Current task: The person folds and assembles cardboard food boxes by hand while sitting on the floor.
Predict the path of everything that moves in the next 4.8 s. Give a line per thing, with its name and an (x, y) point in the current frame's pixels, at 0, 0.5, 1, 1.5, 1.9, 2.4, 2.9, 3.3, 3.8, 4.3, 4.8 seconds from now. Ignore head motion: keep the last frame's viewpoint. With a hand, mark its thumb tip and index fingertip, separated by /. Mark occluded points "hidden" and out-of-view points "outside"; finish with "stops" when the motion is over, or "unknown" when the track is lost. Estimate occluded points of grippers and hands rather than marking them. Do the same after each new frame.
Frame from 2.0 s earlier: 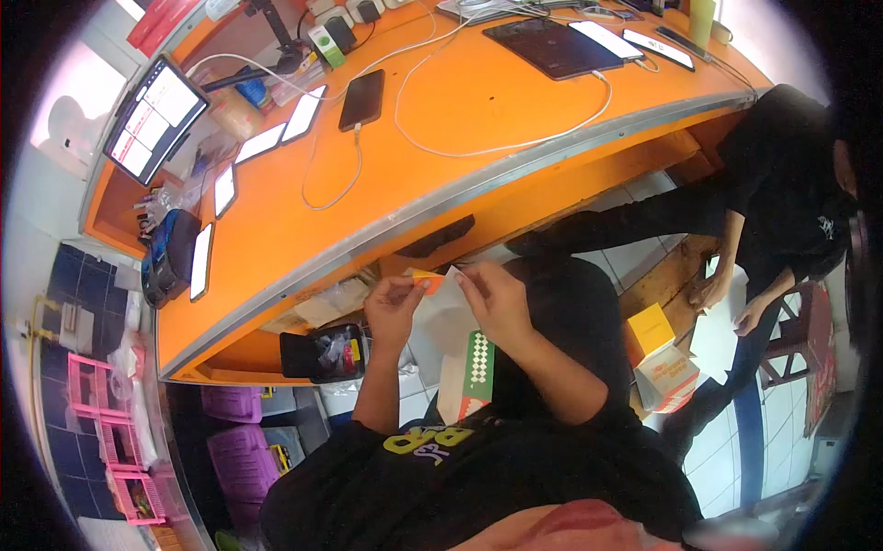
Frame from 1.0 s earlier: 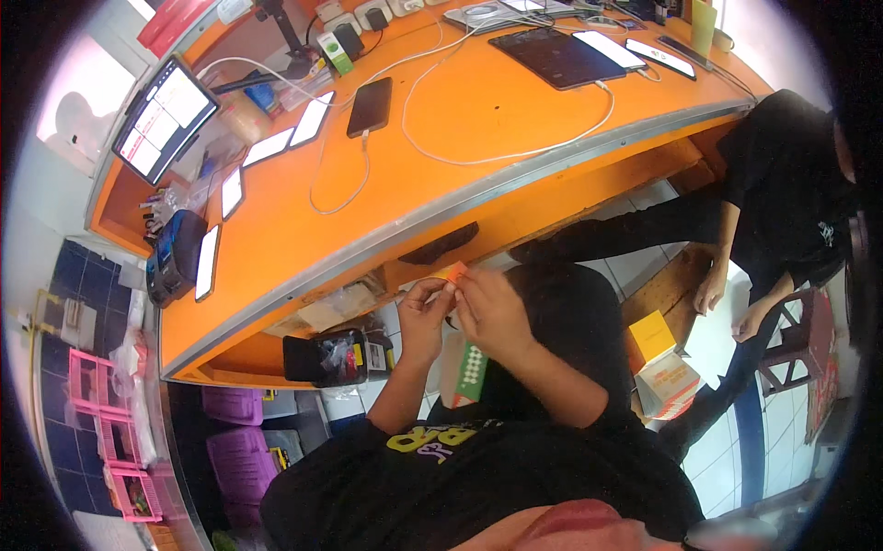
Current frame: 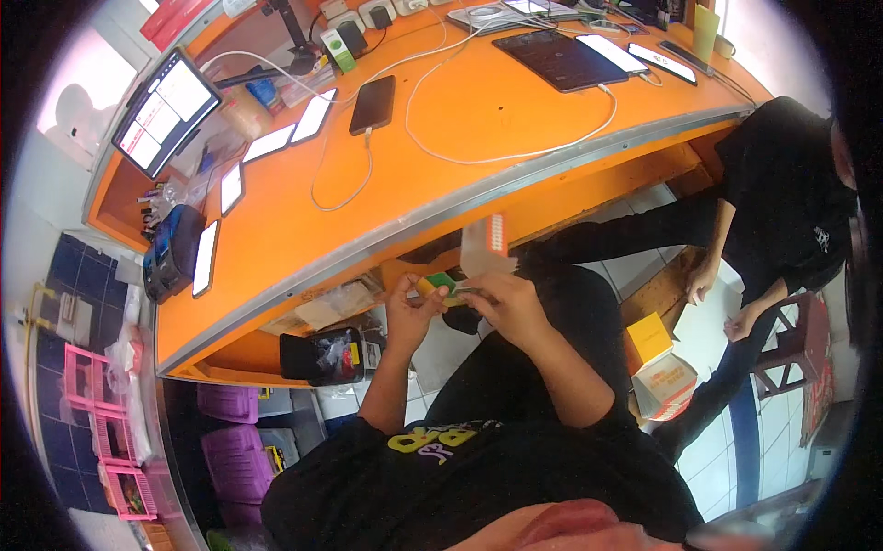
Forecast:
yellow and white printed cardboard food box: (466, 269) (468, 272) (468, 270) (467, 266) (469, 273) (421, 304) (417, 295) (419, 301) (412, 302) (448, 282) (461, 305)
left hand: (444, 287)/(431, 285) (447, 297)/(437, 287) (442, 301)/(455, 286) (455, 313)/(465, 296) (496, 333)/(497, 310) (433, 294)/(432, 293) (447, 291)/(441, 287) (453, 290)/(457, 282) (452, 285)/(450, 276) (433, 291)/(435, 274) (448, 312)/(454, 293)
right hand: (469, 299)/(471, 289) (470, 303)/(468, 296) (467, 307)/(463, 302) (471, 306)/(471, 287) (493, 279)/(513, 266) (456, 309)/(458, 301) (461, 289)/(468, 288) (467, 286)/(474, 281) (470, 290)/(466, 275) (487, 264)/(488, 254) (469, 299)/(464, 284)

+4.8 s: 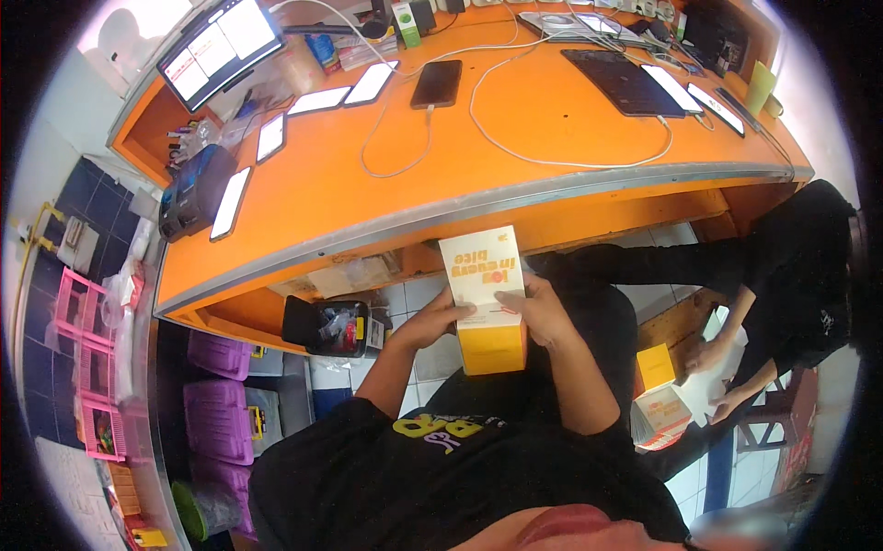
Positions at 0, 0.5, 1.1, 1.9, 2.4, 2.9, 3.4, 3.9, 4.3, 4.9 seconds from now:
yellow and white printed cardboard food box: (487, 300) (484, 339) (507, 375) (654, 374) (651, 379) (650, 380) (646, 381) (651, 381) (658, 384) (658, 384)
left hand: (474, 304)/(481, 287) (485, 333)/(501, 329) (514, 344)/(523, 355) (523, 377)/(523, 382) (513, 369)/(512, 377) (503, 364)/(502, 372) (490, 363)/(506, 353) (507, 362)/(518, 364) (516, 366)/(514, 372) (507, 368)/(507, 373)
right hand: (498, 296)/(494, 280) (513, 339)/(550, 297) (526, 429)/(493, 369) (640, 391)/(677, 353) (626, 396)/(669, 373) (627, 395)/(671, 371) (626, 407)/(665, 378) (622, 409)/(663, 380) (653, 399)/(681, 373) (597, 357)/(613, 330)

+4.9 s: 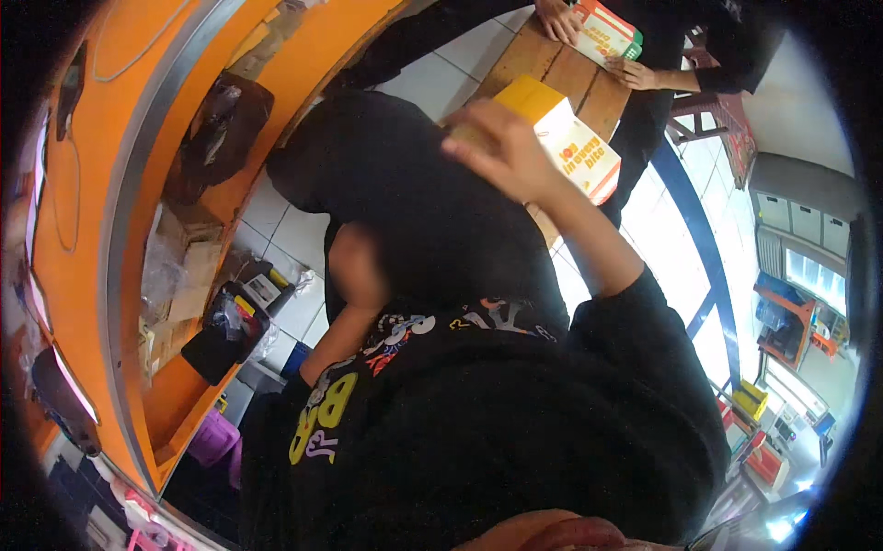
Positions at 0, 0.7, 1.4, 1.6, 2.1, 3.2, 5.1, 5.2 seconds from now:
yellow and white printed cardboard food box: (559, 135) (543, 139) (546, 151) (542, 148) (553, 147) stops
left hand: (363, 243)/(367, 248) (372, 234)/(376, 238) (390, 220)/(397, 225) (397, 218)/(401, 223) (421, 210)/(423, 215) (421, 204)/(421, 210) (398, 166)/(372, 121) (414, 169)/(387, 127)
right hand: (451, 157)/(449, 110) (516, 127)/(536, 99) (518, 170)/(539, 120) (518, 167)/(540, 118) (509, 96)/(530, 65) (492, 111)/(492, 116) (460, 50)/(319, 45) (468, 51)/(330, 43)

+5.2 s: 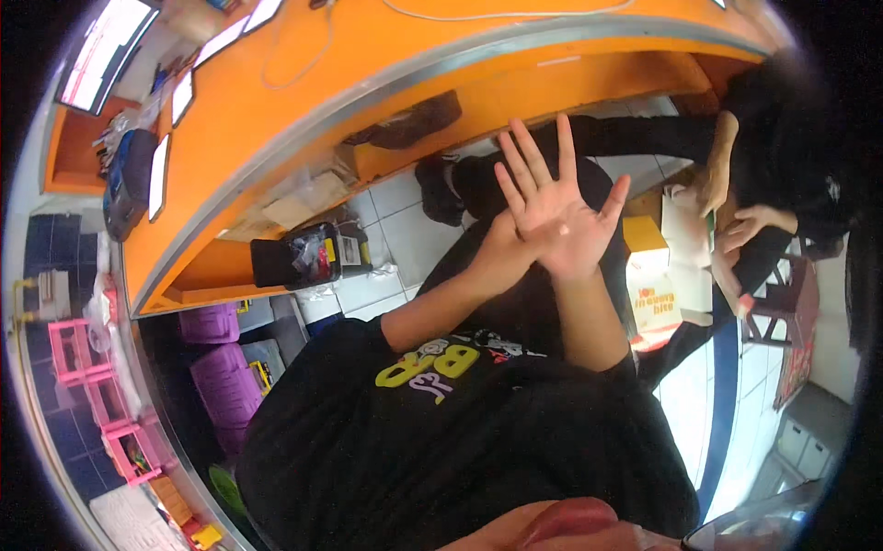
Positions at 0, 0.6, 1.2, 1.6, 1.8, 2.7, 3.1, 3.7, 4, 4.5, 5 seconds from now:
printed cardboard food box blank with green and orange flaps: (688, 256) (688, 256) (688, 256) (687, 224) (689, 228) (720, 199) (459, 180) (447, 154) (466, 152) (471, 152) (431, 175)
left hand: (562, 229)/(556, 192) (538, 194)/(546, 192) (557, 260)/(552, 254) (556, 258)/(551, 254) (563, 260)/(559, 256) (559, 260)/(555, 245) (472, 183)/(441, 160) (433, 192)/(436, 169) (446, 191)/(453, 165) (454, 214)/(461, 187) (505, 264)/(494, 224)
right hand: (637, 173)/(561, 114) (646, 170)/(571, 113) (704, 203)/(701, 204) (654, 226)/(682, 218) (666, 228)/(676, 227) (724, 220)/(731, 213) (518, 212)/(512, 203) (474, 190)/(463, 174) (479, 191)/(472, 175) (478, 194)/(469, 169) (477, 180)/(503, 170)

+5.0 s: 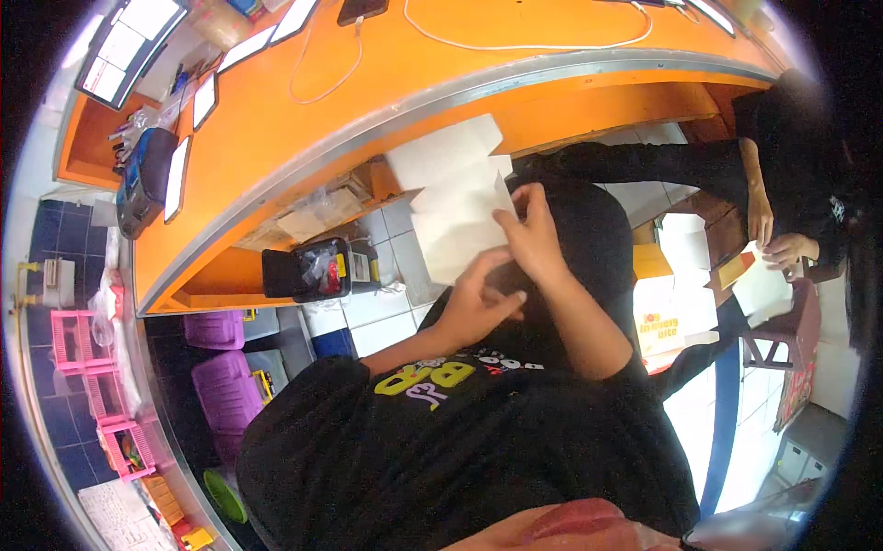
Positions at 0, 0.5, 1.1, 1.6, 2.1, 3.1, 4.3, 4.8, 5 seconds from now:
printed cardboard food box blank with green and orange flaps: (455, 200) (428, 221) (431, 224) (425, 235) (422, 230) (424, 231) (420, 226) (438, 204) (428, 217)
left hand: (518, 288)/(510, 249) (427, 188)/(452, 204) (437, 203)/(432, 203) (463, 209)/(459, 198) (468, 211)/(469, 197) (447, 212)/(457, 199) (427, 197)/(443, 184) (384, 199)/(395, 194) (385, 191)/(398, 182)
right hand: (495, 205)/(520, 196) (458, 251)/(445, 227) (476, 215)/(480, 200) (482, 205)/(484, 194) (475, 190)/(478, 182) (479, 189)/(486, 184) (462, 234)/(442, 187) (484, 210)/(481, 165) (478, 217)/(464, 184)

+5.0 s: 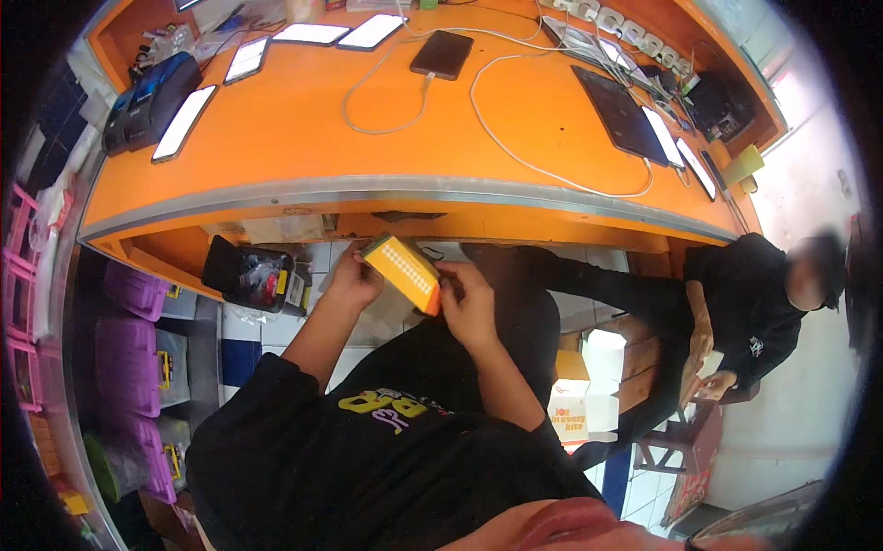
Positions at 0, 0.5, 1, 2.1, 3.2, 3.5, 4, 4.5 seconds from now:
printed cardboard food box blank with green and orange flaps: (403, 274) (404, 264) (426, 274) (428, 302) (429, 291) (431, 279) (429, 283) (444, 257)
left hand: (372, 234)/(388, 231) (391, 234)/(421, 236) (436, 261)/(425, 255) (445, 288)/(442, 280) (464, 311)/(467, 276) (454, 284)/(451, 274) (460, 293)/(461, 278) (454, 282)/(452, 262)
right hand: (453, 293)/(453, 262) (440, 290)/(456, 247) (460, 281)/(473, 274) (458, 285)/(462, 276) (482, 283)/(481, 281) (480, 280)/(482, 277) (472, 289)/(476, 283) (476, 297)/(469, 292)

